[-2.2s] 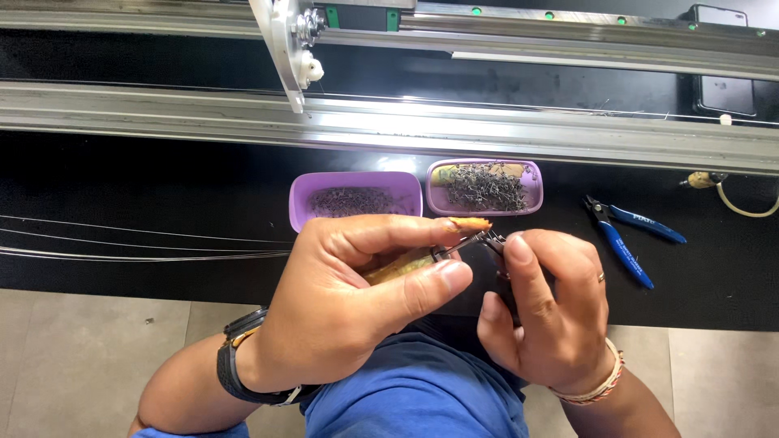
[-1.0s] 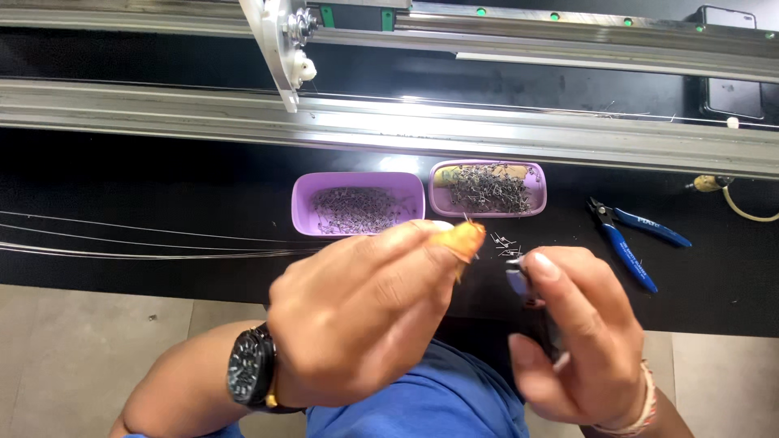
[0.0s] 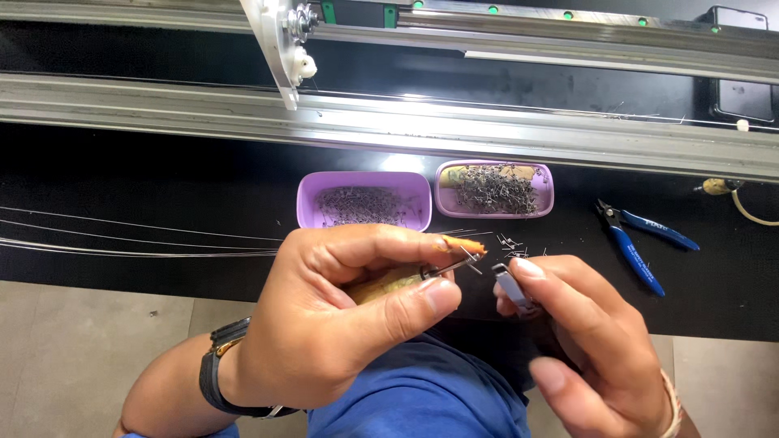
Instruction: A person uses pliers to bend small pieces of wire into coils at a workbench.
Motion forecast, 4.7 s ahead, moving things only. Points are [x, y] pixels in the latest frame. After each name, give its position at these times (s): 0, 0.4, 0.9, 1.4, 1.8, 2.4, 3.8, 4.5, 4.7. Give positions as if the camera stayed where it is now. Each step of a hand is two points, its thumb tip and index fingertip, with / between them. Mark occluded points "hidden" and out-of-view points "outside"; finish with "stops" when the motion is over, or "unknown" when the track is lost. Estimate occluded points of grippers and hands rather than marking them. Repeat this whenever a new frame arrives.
black-handled flat-nose pliers: [531, 313] [516, 315] [559, 324] [501, 332] [490, 341] [650, 271] [546, 253] [573, 333] [558, 341]
wooden-handled coiling tool: [396, 281] [399, 280] [391, 284] hidden hidden hidden [390, 277] [460, 309] [457, 304]
small wire coil piece: [472, 259] [476, 264] [455, 273] [389, 364] [395, 375] hidden hidden hidden hidden
left hand: [446, 296]/[466, 254] [465, 290]/[473, 262] [456, 312]/[447, 270] [396, 370]/[390, 344] [389, 378]/[391, 352] [315, 240]/[291, 250] [422, 275]/[423, 246] [504, 305]/[515, 268] [503, 298]/[511, 261]
right hand: [544, 364]/[523, 269] [522, 353]/[507, 278] [561, 357]/[536, 278] [485, 323]/[454, 338] [443, 349]/[438, 350] [615, 274]/[645, 212] [559, 262]/[533, 237] [527, 289]/[558, 296] [527, 296]/[550, 303]

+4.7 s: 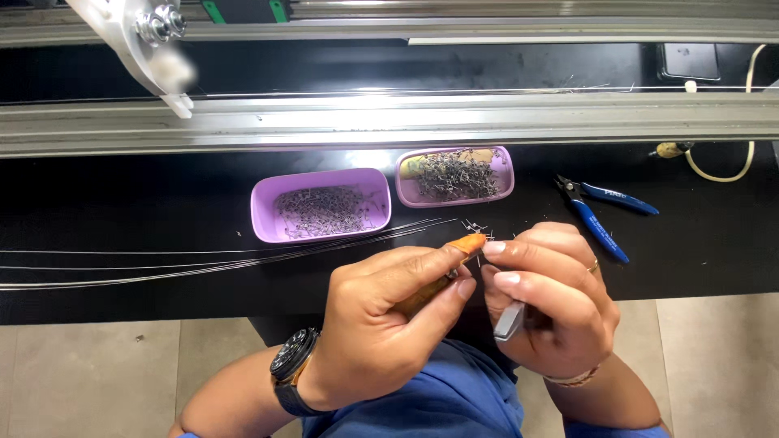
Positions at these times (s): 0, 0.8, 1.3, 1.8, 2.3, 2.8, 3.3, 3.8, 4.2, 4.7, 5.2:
black-handled flat-nose pliers: [523, 316] [492, 271] [508, 300] [498, 298] [499, 283] [479, 294] [488, 297] [496, 331] [519, 305] [443, 324] [450, 326]
wooden-handled coiling tool: [424, 294] [370, 263] [368, 283] [367, 286] [367, 289] [367, 292] [359, 282] [363, 310] [330, 299] hidden hidden
small wire coil piece: [482, 252] [446, 224] [448, 253] [452, 256] [422, 219] [442, 249] [436, 251] [449, 306] [382, 298] [340, 380] [351, 371]
left hand: [467, 282]/[471, 244] [422, 266]/[432, 214] [420, 292]/[432, 250] [418, 301]/[424, 259] [414, 265]/[420, 242] [426, 282]/[386, 191] [408, 289]/[422, 250] [427, 320]/[425, 303] [395, 306]/[369, 286] [346, 380]/[338, 350] [344, 380]/[334, 349]
right hand: [490, 277]/[512, 280] [487, 299]/[501, 230] [536, 329]/[488, 260] [506, 330]/[485, 258] [494, 314]/[499, 246] [475, 316]/[478, 255] [493, 343]/[476, 258] [510, 356]/[472, 292] [521, 335]/[504, 265] [423, 319]/[398, 342] [456, 342]/[416, 328]

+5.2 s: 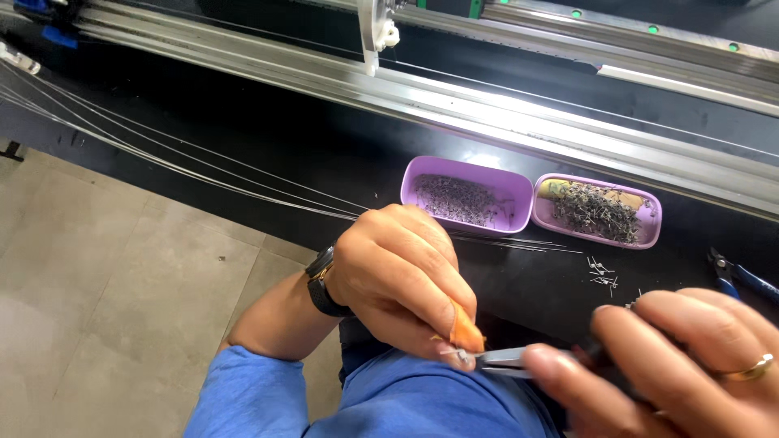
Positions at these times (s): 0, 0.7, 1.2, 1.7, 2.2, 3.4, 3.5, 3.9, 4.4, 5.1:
black-handled flat-nose pliers: [575, 360] [685, 324] [631, 303] [772, 314] [767, 427] [631, 354] [630, 353] [616, 347] [620, 348] [621, 351]
wooden-handled coiling tool: hidden [397, 218] [453, 243] [517, 294] [571, 340] [491, 276] [492, 281] [487, 282] [484, 279] [480, 273]
small wire coil piece: hidden hidden hidden [679, 281] [660, 329] [582, 280] [584, 287] [582, 286] [575, 247] [570, 277]
left hand: [462, 361]/[458, 329] [427, 192]/[432, 174] [477, 236]/[485, 218] [561, 314]/[587, 276] [629, 353]/[651, 324] [549, 308]/[564, 271] [545, 313]/[567, 277] [544, 315]/[563, 274] [543, 294]/[556, 274] [539, 298]/[569, 266]
right hand: [574, 379]/[534, 345] [692, 334]/[663, 307] [639, 297]/[615, 284] [689, 290]/[731, 290] [672, 342]/[741, 383] [652, 400]/[613, 302] [650, 402]/[607, 301] [610, 387]/[615, 304] [589, 376]/[634, 311] [634, 402]/[599, 301]

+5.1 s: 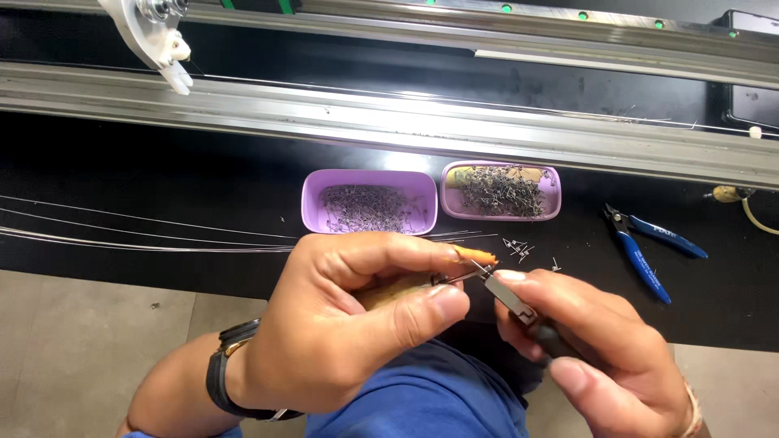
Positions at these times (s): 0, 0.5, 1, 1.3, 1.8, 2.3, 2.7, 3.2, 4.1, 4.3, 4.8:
black-handled flat-nose pliers: [540, 326] [516, 316] [535, 358] [558, 341] [490, 348] [498, 344] [644, 272] [542, 269] [667, 348] [647, 385] [621, 350]
wooden-handled coiling tool: [399, 290] [397, 292] [410, 318] [376, 320] hidden hidden hidden [358, 261] [484, 339] [482, 336] [444, 306]
small wire coil piece: [483, 270] [476, 266] [494, 333] [431, 325] [377, 393] [406, 369] hidden hidden hidden hidden hidden
small wire coil piece: hidden hidden hidden hidden hidden hidden hidden hidden [565, 307] [559, 308] [518, 280]
left hand: [458, 302]/[479, 263] [455, 302]/[472, 265] [470, 350]/[466, 325] [447, 346]/[429, 311] [388, 403]/[382, 365] [399, 383]/[401, 349] [339, 213]/[351, 190] [377, 245]/[383, 229] [540, 341]/[549, 312] [537, 342]/[549, 305] [501, 317]/[508, 279]
right hand: [560, 370]/[514, 284] [518, 354]/[507, 276] [553, 395]/[514, 320] [561, 370]/[540, 303] [473, 343]/[450, 356] [475, 341]/[458, 348] [612, 279]/[640, 216] [550, 274]/[527, 258] [575, 316]/[633, 324] [575, 322]/[615, 350] [586, 359]/[579, 324]

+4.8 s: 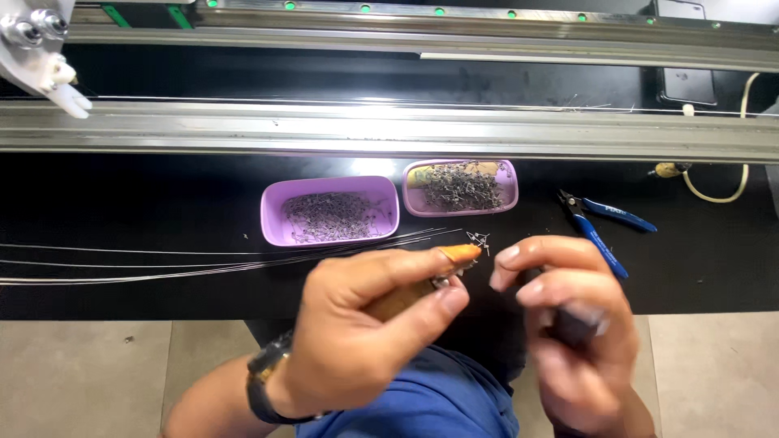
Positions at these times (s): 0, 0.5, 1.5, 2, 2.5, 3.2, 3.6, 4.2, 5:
black-handled flat-nose pliers: [570, 319] [478, 294] [496, 311] [474, 304] [488, 319] [475, 346] [508, 348] [432, 370] [578, 272]
wooden-handled coiling tool: [404, 297] [353, 291] [353, 307] [370, 286] [346, 299] [342, 316] [308, 342] hidden hidden
small wire coil piece: [471, 264] [437, 255] [444, 274] [412, 250] [430, 268] [431, 316] [365, 342] [331, 417] hidden
left hand: [459, 301]/[462, 264] [407, 298]/[421, 245] [409, 320]/[413, 278] [399, 307]/[408, 280] [399, 307]/[419, 261] [407, 329]/[404, 312] [382, 366]/[360, 330] [314, 435]/[317, 400] [330, 297]/[303, 292]
right hand: [540, 332]/[531, 300] [470, 322]/[482, 258] [503, 350]/[482, 272] [464, 336]/[470, 269] [510, 358]/[467, 278] [491, 378]/[459, 311] [515, 376]/[490, 311] [420, 354]/[388, 384] [546, 280]/[577, 211]

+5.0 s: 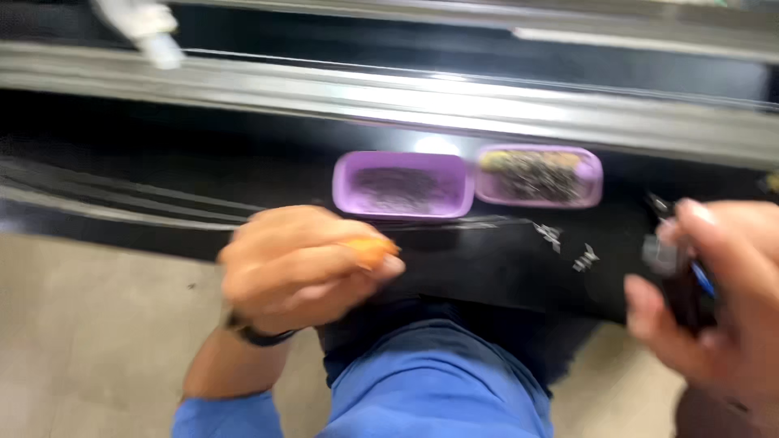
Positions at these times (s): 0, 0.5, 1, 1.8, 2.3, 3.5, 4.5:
black-handled flat-nose pliers: [679, 280] [586, 258] [682, 243] [730, 367] [646, 310] [584, 315] [586, 302]
wooden-handled coiling tool: hidden [381, 217] [456, 285] [548, 329] [477, 272] [452, 279] [450, 280]
small wire coil piece: hidden hidden [603, 252] [620, 294] [562, 245] [540, 263] [547, 251]
left hand: [401, 267]/[377, 258] [399, 197]/[403, 181] [497, 290]/[509, 260] [597, 326]/[609, 299] [540, 288]/[542, 248] [512, 300]/[523, 259] [522, 286]/[521, 253]
right hand: [633, 284]/[692, 210] [588, 258]/[565, 245] [631, 265]/[643, 232] [631, 309]/[700, 334] [656, 354]/[590, 290] [589, 354]/[583, 271] [599, 368]/[587, 256]

